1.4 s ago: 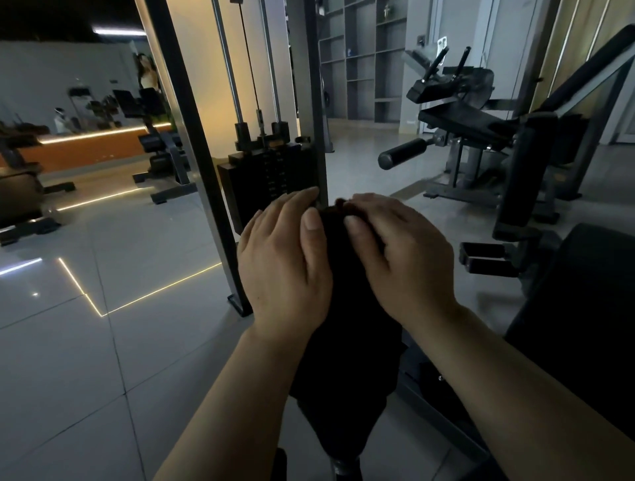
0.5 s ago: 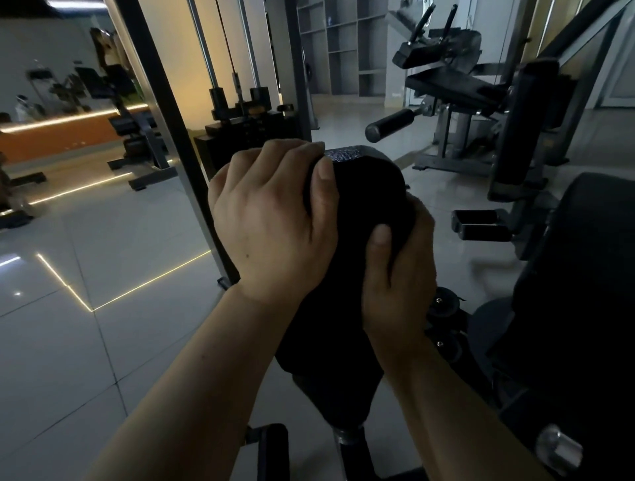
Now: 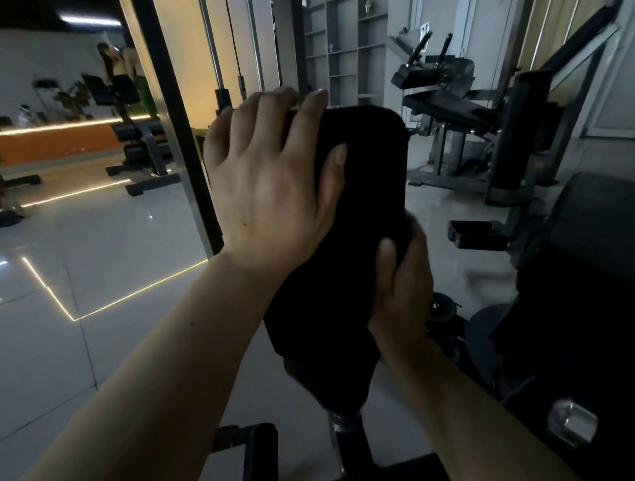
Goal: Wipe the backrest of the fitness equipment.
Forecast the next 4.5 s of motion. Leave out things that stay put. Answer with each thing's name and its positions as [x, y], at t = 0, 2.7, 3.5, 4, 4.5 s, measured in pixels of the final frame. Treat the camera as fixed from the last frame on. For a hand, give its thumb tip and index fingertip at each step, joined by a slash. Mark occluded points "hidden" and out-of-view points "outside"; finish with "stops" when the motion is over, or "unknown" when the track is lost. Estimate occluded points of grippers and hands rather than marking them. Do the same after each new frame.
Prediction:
dark brown cleaning cloth: [405, 238] [340, 306] [320, 336] [314, 369] [311, 363]
left hand: [335, 135]/[309, 93] [360, 331]/[367, 295] [374, 357]/[342, 299] [318, 338]/[284, 304] [371, 327]/[298, 290]
right hand: [391, 229]/[400, 206] [365, 232]/[403, 174] [348, 217]/[390, 162] [341, 224]/[391, 166] [342, 224]/[394, 165]

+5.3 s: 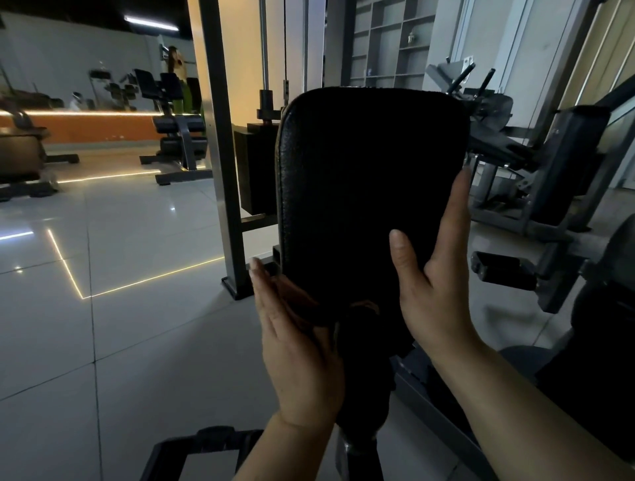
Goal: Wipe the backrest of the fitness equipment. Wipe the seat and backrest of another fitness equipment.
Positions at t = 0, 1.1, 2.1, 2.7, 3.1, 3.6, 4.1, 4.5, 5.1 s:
dark brown cleaning cloth: [342, 342] [391, 85] outside hidden hidden hidden hidden hidden outside
left hand: [319, 303]/[252, 264] [407, 53]/[378, 98] outside unknown
right hand: [395, 227]/[460, 176] [458, 61]/[412, 96] outside unknown

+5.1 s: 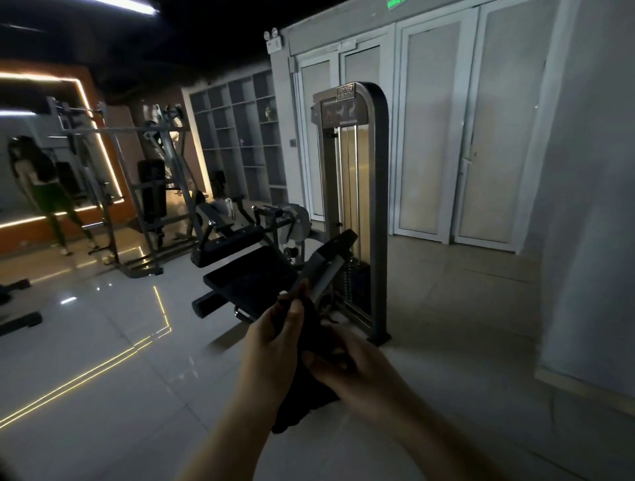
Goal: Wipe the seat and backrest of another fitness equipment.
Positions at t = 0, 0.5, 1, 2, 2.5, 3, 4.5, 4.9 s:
dark brown cleaning cloth: [308, 362] [290, 245] [315, 224] [343, 238] [325, 248] [331, 240] [329, 252] [344, 235]
left hand: [298, 302]/[314, 304] [286, 217]/[294, 220] [317, 209]/[321, 217] [333, 235]/[336, 237] [327, 240]/[333, 242] [324, 240]/[332, 240] [319, 252]/[325, 251] [318, 250]/[325, 250]
right hand: [297, 352]/[299, 330] [287, 239]/[288, 233] [320, 214]/[317, 212] [339, 235]/[348, 228] [314, 253]/[326, 242] [328, 242]/[337, 232] [314, 262]/[324, 252] [344, 233]/[347, 228]

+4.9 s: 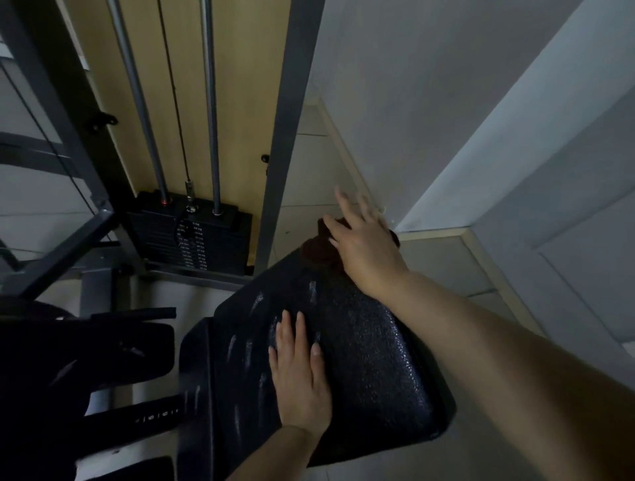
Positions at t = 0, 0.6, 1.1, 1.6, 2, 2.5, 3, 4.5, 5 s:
dark brown cleaning cloth: [337, 243] [400, 363] [352, 274] [376, 263] [376, 204] [308, 271] [371, 289] [314, 363] [303, 332]
left hand: [311, 344]/[297, 311] [304, 347]/[298, 318] [300, 352]/[303, 324] [302, 346]/[304, 322] [292, 250]/[313, 241] [260, 243]/[298, 223] [342, 287]/[346, 281] [271, 362]/[264, 337] [298, 361]/[306, 328]
right hand: [337, 238]/[326, 210] [387, 417]/[372, 349] [349, 220]/[351, 192] [396, 244]/[383, 218] [445, 159]/[393, 156] [361, 207]/[338, 210] [371, 241]/[377, 237] [325, 409]/[325, 375] [314, 372]/[316, 362]

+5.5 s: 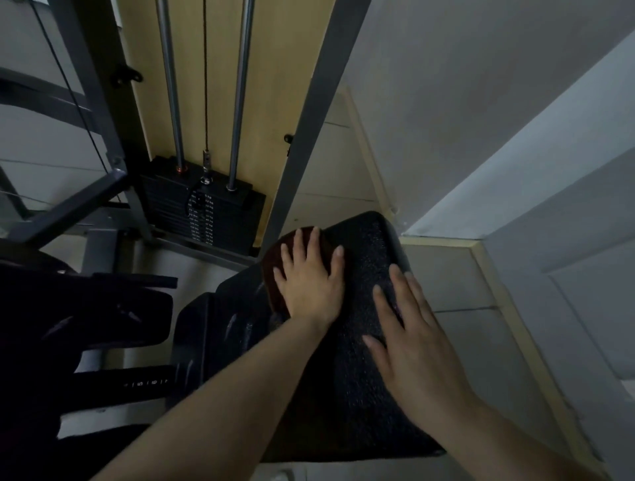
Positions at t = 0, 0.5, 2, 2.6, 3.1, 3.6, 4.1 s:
dark brown cleaning cloth: [293, 266] [286, 265] [277, 309] [281, 311] [296, 367] [308, 370] [264, 305]
left hand: [338, 247]/[316, 225] [328, 270]/[318, 245] [326, 316]/[310, 280] [334, 322]/[312, 285] [343, 414]/[333, 367] [366, 422]/[348, 365] [308, 305]/[286, 276]
right hand: [369, 328]/[377, 295] [348, 350]/[362, 358] [343, 367]/[348, 363] [345, 370]/[347, 368] [347, 347]/[348, 353] [351, 341]/[355, 345] [345, 346]/[350, 351]

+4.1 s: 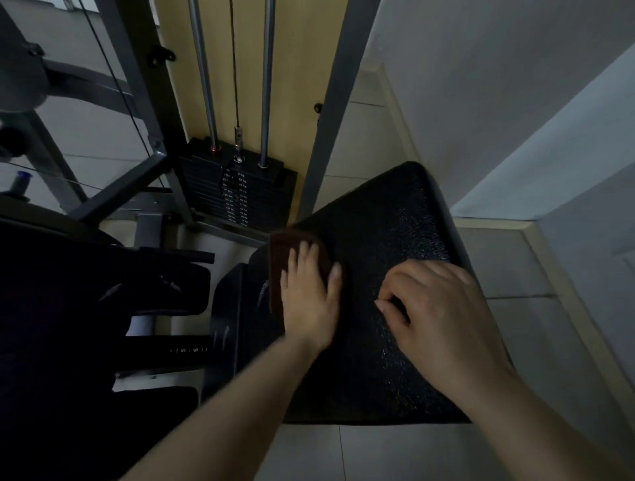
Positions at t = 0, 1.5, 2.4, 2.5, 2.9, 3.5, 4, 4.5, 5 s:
dark brown cleaning cloth: [295, 266] [278, 285] [261, 292] [268, 343] [254, 284] [244, 286] [241, 281] [256, 310] [258, 356]
left hand: [341, 264]/[317, 238] [313, 285]/[292, 262] [294, 286]/[277, 270] [312, 352]/[295, 322] [285, 274]/[269, 262] [268, 284]/[254, 268] [274, 268]/[246, 253] [293, 317]/[268, 288] [293, 371]/[270, 334]
right hand: [381, 303]/[387, 306] [331, 320]/[334, 317] [335, 319]/[337, 317] [337, 320]/[338, 319] [336, 320]/[337, 319] [336, 332]/[338, 335] [310, 323]/[309, 322] [299, 323]/[301, 326] [299, 330]/[300, 331]

